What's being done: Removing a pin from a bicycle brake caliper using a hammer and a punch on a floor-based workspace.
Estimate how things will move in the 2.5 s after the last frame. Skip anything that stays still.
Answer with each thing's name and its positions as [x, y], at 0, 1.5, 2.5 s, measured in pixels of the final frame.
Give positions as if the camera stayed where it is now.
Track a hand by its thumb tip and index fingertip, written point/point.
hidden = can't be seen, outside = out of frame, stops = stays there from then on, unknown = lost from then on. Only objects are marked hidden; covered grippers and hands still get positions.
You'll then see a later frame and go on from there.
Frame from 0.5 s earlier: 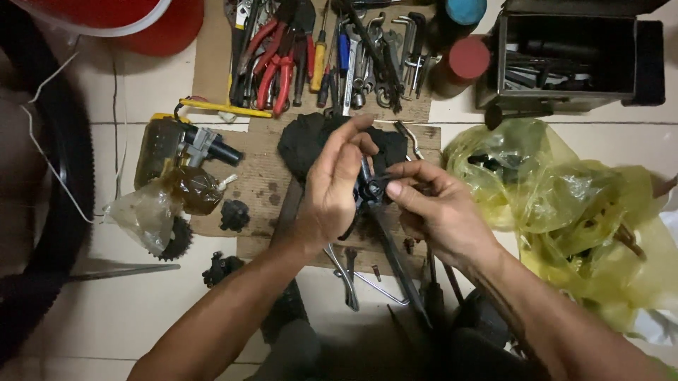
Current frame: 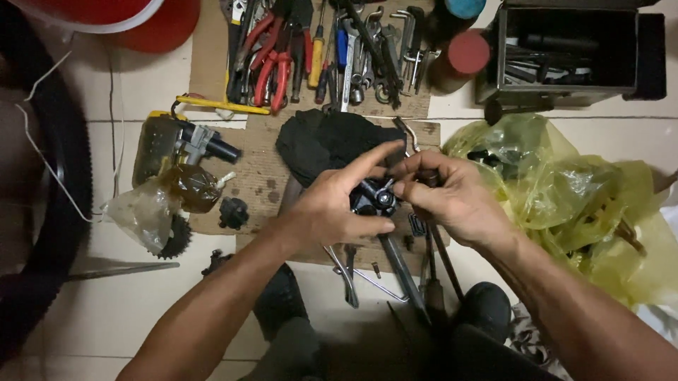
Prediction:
black bicycle brake caliper: [373, 198] [323, 232] [342, 223]
left hand: [388, 233]/[391, 141] [342, 212]/[320, 196] [357, 260]/[349, 192]
right hand: [396, 185]/[395, 173] [368, 269]/[372, 258] [362, 243]/[363, 208]

